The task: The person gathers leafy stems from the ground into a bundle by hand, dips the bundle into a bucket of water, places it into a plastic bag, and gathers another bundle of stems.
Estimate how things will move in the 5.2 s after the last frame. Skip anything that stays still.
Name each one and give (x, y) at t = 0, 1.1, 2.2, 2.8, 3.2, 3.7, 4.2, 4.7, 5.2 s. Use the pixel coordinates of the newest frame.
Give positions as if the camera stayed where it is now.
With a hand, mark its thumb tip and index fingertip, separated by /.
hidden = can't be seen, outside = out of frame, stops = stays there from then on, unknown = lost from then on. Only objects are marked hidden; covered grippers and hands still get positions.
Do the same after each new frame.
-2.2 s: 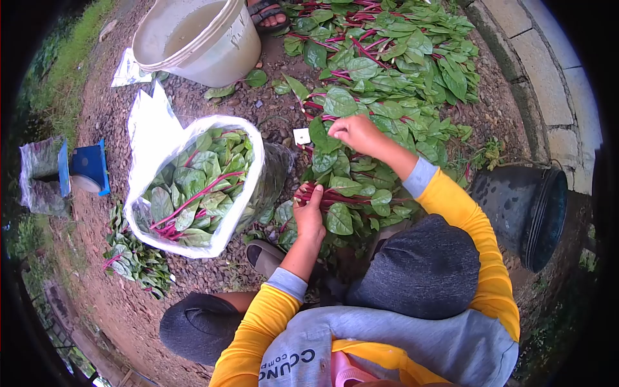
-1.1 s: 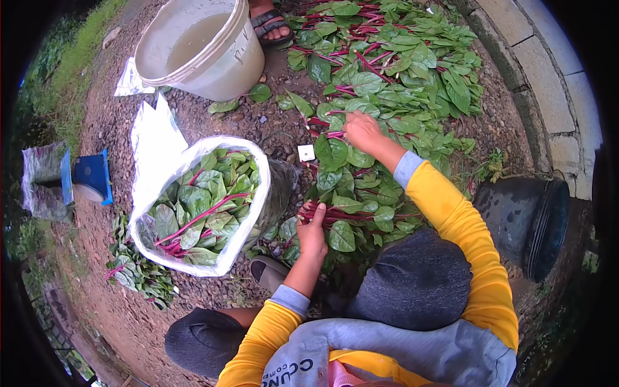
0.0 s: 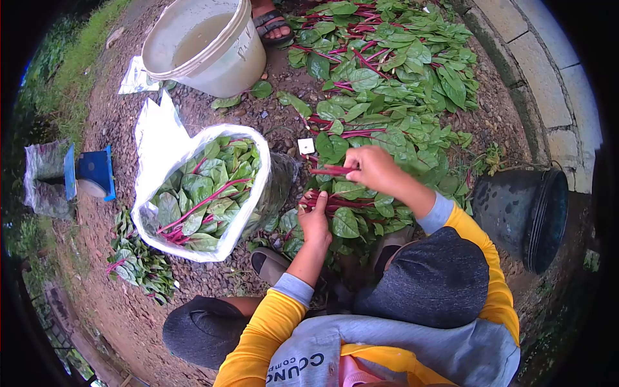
right hand: (350, 178)/(351, 170) (342, 204)/(343, 197) (336, 200)/(327, 194) (373, 156)/(369, 150) (402, 120)/(401, 113) (403, 119)/(399, 109) (337, 186)/(331, 180) (354, 169)/(351, 162) (341, 186)/(338, 179)

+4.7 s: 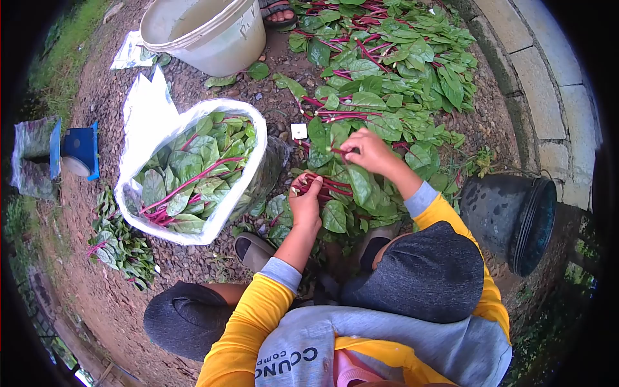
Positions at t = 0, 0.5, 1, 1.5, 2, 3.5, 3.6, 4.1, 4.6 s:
bundle of red-stemmed leafy greens: (339, 195) (336, 194) (330, 196) (335, 189) (426, 144) (518, 205) (531, 212) (553, 236) (556, 227)
left hand: (319, 177)/(313, 174) (317, 177)/(311, 175) (304, 179)/(303, 177) (317, 175)/(318, 174) (397, 185)/(379, 150) (375, 167)/(371, 158) (383, 162)/(378, 151) (359, 161)/(360, 134) (103, 200)/(86, 182)
right hand: (348, 158)/(345, 150) (334, 174)/(332, 166) (324, 201)/(322, 179) (331, 214)/(330, 173) (418, 170)/(437, 142) (513, 202)/(516, 201) (531, 208)/(534, 205) (566, 231)/(570, 231) (568, 222)/(570, 218)

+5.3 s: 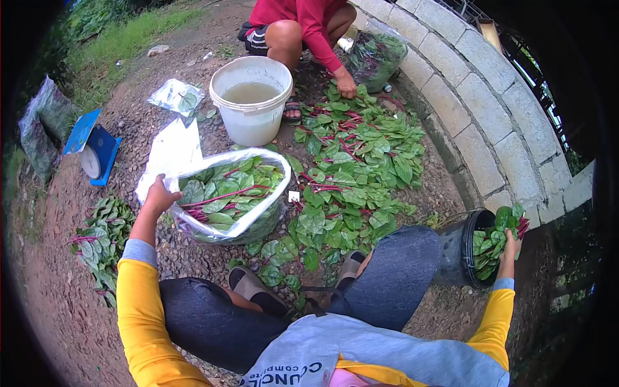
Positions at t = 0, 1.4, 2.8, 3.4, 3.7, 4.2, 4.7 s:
bundle of red-stemmed leafy greens: (500, 240) (497, 212) (224, 198) (227, 208) (228, 196) (211, 180) (215, 196)
clear plastic bag of greens: (230, 196) (232, 199) (219, 210) (229, 204) (220, 202) (227, 200) (223, 208)
left hand: (181, 196)/(162, 178) (168, 193)/(181, 185) (161, 202)/(168, 177) (171, 211)/(183, 189) (165, 203)/(181, 182) (165, 197)/(175, 173) (167, 201)/(181, 178)
right hand: (506, 230)/(510, 225) (503, 198)/(509, 186) (204, 227)/(206, 208) (211, 224)/(216, 218) (207, 206)/(208, 188) (206, 211)/(190, 187) (218, 191)/(193, 183)

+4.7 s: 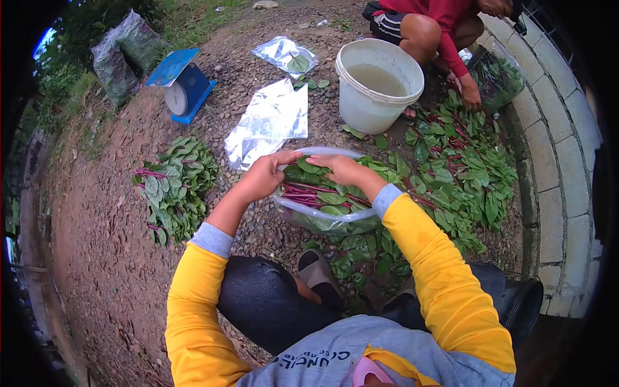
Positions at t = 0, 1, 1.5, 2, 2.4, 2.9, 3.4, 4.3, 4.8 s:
bundle of red-stemmed leafy greens: (329, 184) (345, 178) hidden hidden hidden hidden hidden hidden hidden
clear plastic bag of greens: (327, 193) (335, 183) (338, 179) (338, 166) (338, 167) (359, 164) stops
left hand: (276, 175)/(300, 155) (271, 168)/(291, 147) (269, 164)/(285, 151) (263, 154)/(278, 135) (279, 150)/(290, 130) (397, 207)/(406, 186) (400, 238)/(398, 229) (406, 236)/(403, 227) (408, 234)/(406, 226)
right hand: (329, 176)/(305, 159) (395, 182)/(392, 182) (408, 170)/(414, 165) (419, 152)/(411, 149) (438, 168)/(435, 158) (440, 226)/(439, 224) (415, 234)/(416, 229) (449, 202)/(450, 201) (456, 204)/(457, 201)

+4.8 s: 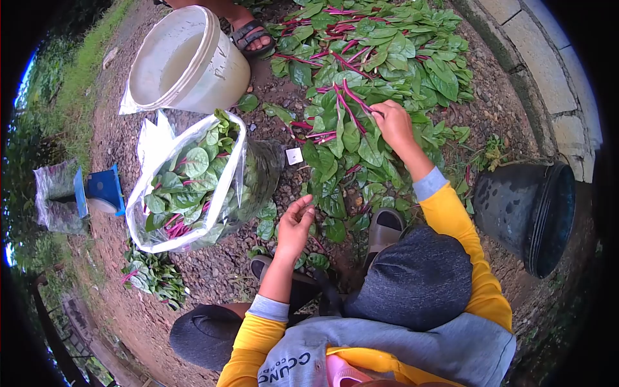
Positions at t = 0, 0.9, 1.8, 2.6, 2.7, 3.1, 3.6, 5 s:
bundle of red-stemmed leafy greens: (375, 118) (409, 108) (319, 221) (319, 227) (320, 227) (321, 230) (322, 224) (311, 217)
left hand: (312, 210)/(309, 197) (308, 205)/(305, 193) (282, 200)/(286, 192) (288, 203)/(290, 194) (289, 204)/(293, 194) (289, 206)/(291, 194) (290, 208)/(294, 208) (284, 203)/(287, 196)
right hand: (374, 115)/(373, 109) (412, 114)/(416, 106) (323, 193)/(321, 188) (384, 120)/(379, 112) (394, 117)/(384, 114) (375, 139)/(365, 140) (312, 220)/(306, 220) (329, 202)/(329, 196)

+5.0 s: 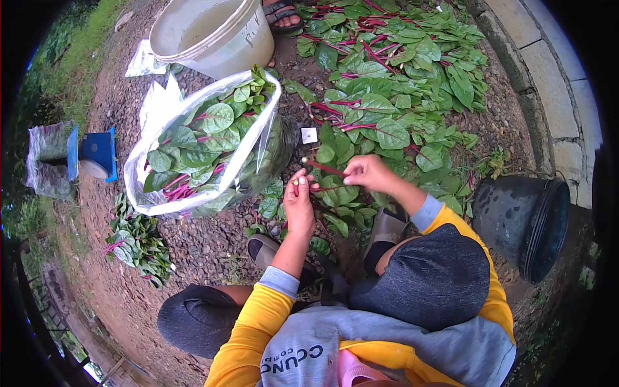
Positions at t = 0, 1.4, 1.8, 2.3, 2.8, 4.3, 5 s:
bundle of red-stemmed leafy greens: (327, 195) (330, 204) (334, 205) (330, 202) (332, 202) (340, 203) (333, 200)
left hand: (301, 177)/(304, 171) (312, 181)/(307, 170) (310, 182)/(309, 175) (308, 182)/(306, 176) (308, 182)/(306, 175) (323, 184)/(311, 177) (312, 181)/(309, 180)
right hand: (345, 183)/(346, 177) (341, 170)/(342, 166) (327, 195)/(330, 191) (365, 122)/(364, 116) (339, 166)/(340, 163) (424, 145)/(424, 136) (323, 185)/(327, 178)

